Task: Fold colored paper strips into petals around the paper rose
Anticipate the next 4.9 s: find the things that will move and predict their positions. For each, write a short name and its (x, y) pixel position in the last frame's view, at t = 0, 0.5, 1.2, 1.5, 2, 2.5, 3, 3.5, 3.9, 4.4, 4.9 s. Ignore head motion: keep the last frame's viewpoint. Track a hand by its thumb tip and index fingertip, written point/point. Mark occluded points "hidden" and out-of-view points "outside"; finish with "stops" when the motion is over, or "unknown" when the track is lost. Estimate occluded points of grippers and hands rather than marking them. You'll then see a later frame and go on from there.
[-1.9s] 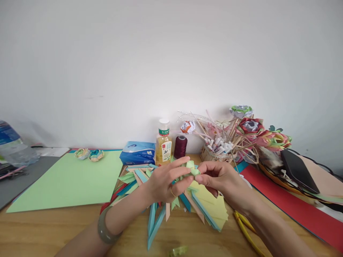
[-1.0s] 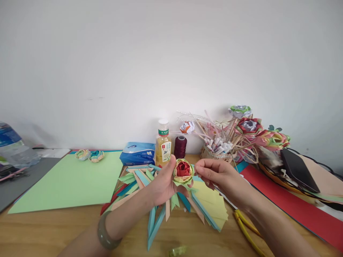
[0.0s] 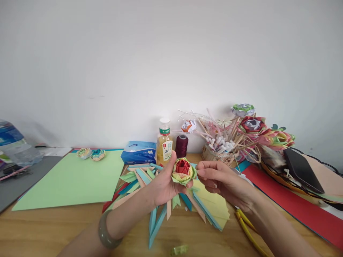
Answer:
red and green paper rose: (183, 171) (181, 174) (185, 175) (187, 175) (190, 177) (192, 163) (190, 160) (188, 160) (188, 161) stops
left hand: (175, 149)/(192, 170) (172, 147)/(195, 175) (182, 156)/(195, 165) (186, 157)/(196, 163) (187, 160)/(197, 166) (192, 167)/(192, 150) (192, 170)/(188, 150) (190, 171)/(189, 152) (192, 173)/(191, 155) (190, 169)/(187, 153) (190, 172)/(189, 156)
right hand: (195, 171)/(203, 177) (199, 163)/(205, 176) (194, 180)/(188, 176) (196, 177)/(190, 175) (199, 177)/(194, 181) (206, 160)/(206, 169) (198, 167)/(199, 174) (197, 166)/(196, 171) (199, 168)/(196, 174) (196, 170)/(195, 176) (196, 168)/(197, 177)

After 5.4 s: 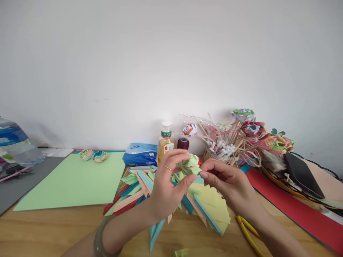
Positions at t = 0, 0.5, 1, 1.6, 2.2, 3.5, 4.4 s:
red and green paper rose: (191, 165) (190, 164) (191, 166) (191, 165) (193, 165) (196, 173) (190, 186)
left hand: (193, 175)/(192, 159) (192, 174)/(191, 158) (192, 176)/(192, 161) (192, 174)/(191, 158) (193, 173)/(194, 160) (193, 167)/(197, 159) (189, 164)/(195, 183)
right hand: (198, 170)/(200, 179) (199, 172)/(196, 177) (196, 174)/(201, 179) (197, 172)/(196, 178) (193, 179)/(202, 181) (207, 162)/(204, 172) (197, 175)/(204, 181)

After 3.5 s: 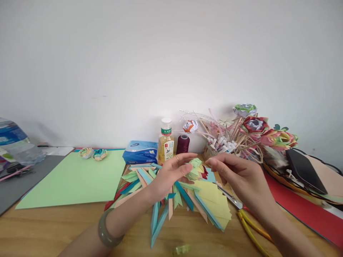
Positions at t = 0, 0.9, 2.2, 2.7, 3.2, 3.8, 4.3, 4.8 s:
red and green paper rose: (197, 170) (190, 183) (184, 181) (191, 173) (189, 164) (188, 165) (190, 165) (192, 176)
left hand: (194, 164)/(197, 156) (190, 162)/(196, 181) (185, 152)/(188, 171) (187, 157)/(193, 164) (192, 164)/(190, 153) (193, 162)/(191, 156) (200, 174)/(192, 156) (189, 156)/(196, 175)
right hand: (208, 159)/(205, 169) (197, 172)/(205, 178) (193, 168)/(201, 180) (197, 170)/(207, 176) (196, 165)/(203, 175) (202, 165)/(197, 162) (205, 165)/(198, 163) (205, 172)/(195, 170)

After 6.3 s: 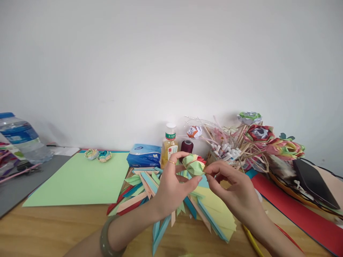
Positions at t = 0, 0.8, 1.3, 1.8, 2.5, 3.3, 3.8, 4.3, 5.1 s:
red and green paper rose: (194, 166) (196, 167) (195, 167) (194, 167) (198, 172) (193, 174) (192, 173) (194, 175) (191, 174)
left hand: (202, 176)/(189, 156) (202, 176)/(192, 159) (201, 174)/(191, 159) (202, 174)/(190, 160) (188, 157)/(188, 153) (207, 188)/(199, 158) (199, 179)/(200, 163) (190, 177)/(206, 172) (188, 171)/(201, 170)
right hand: (208, 174)/(205, 179) (210, 176)/(208, 183) (206, 173)/(204, 180) (204, 171)/(203, 178) (209, 172)/(207, 178) (208, 173)/(208, 178) (211, 165)/(210, 176) (204, 177)/(202, 183) (201, 175)/(202, 182)

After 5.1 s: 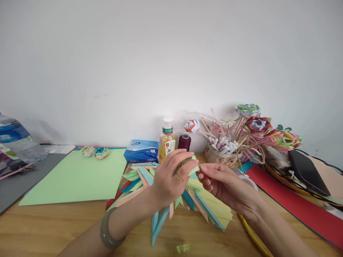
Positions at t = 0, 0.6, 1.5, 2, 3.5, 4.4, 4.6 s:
red and green paper rose: (189, 167) (189, 168) (196, 159) (194, 158) (195, 161) (196, 162) (197, 163)
left hand: (185, 165)/(198, 163) (188, 167)/(199, 166) (200, 169)/(195, 148) (199, 168)/(192, 147) (200, 167)/(194, 151) (204, 175)/(195, 156) (203, 171)/(196, 157)
right hand: (199, 168)/(199, 174) (197, 169)/(199, 178) (200, 170)/(203, 172) (199, 173)/(202, 173) (197, 174)/(203, 179) (203, 167)/(206, 177) (210, 167)/(206, 173)

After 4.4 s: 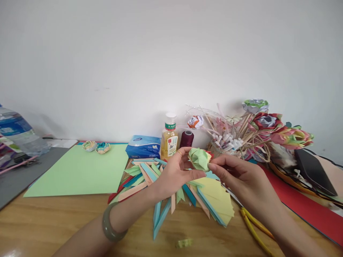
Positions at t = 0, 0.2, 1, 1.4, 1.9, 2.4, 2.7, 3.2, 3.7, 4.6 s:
red and green paper rose: (200, 159) (201, 160) (199, 160) (201, 163) (199, 161) (200, 162) (201, 163) (200, 163) (201, 164) (203, 185)
left hand: (209, 172)/(199, 153) (208, 168)/(201, 154) (206, 174)/(200, 144) (211, 182)/(204, 145) (205, 177)/(202, 146) (206, 177)/(202, 147) (207, 178)/(205, 148) (207, 175)/(203, 147) (209, 179)/(204, 147) (204, 160)/(211, 186)
right hand: (208, 164)/(210, 174) (215, 165)/(211, 171) (211, 172)/(203, 176) (212, 174)/(211, 185) (209, 173)/(205, 180) (210, 175)/(211, 185) (203, 178)/(212, 185) (203, 177)/(213, 183) (204, 172)/(213, 182) (213, 177)/(203, 177)

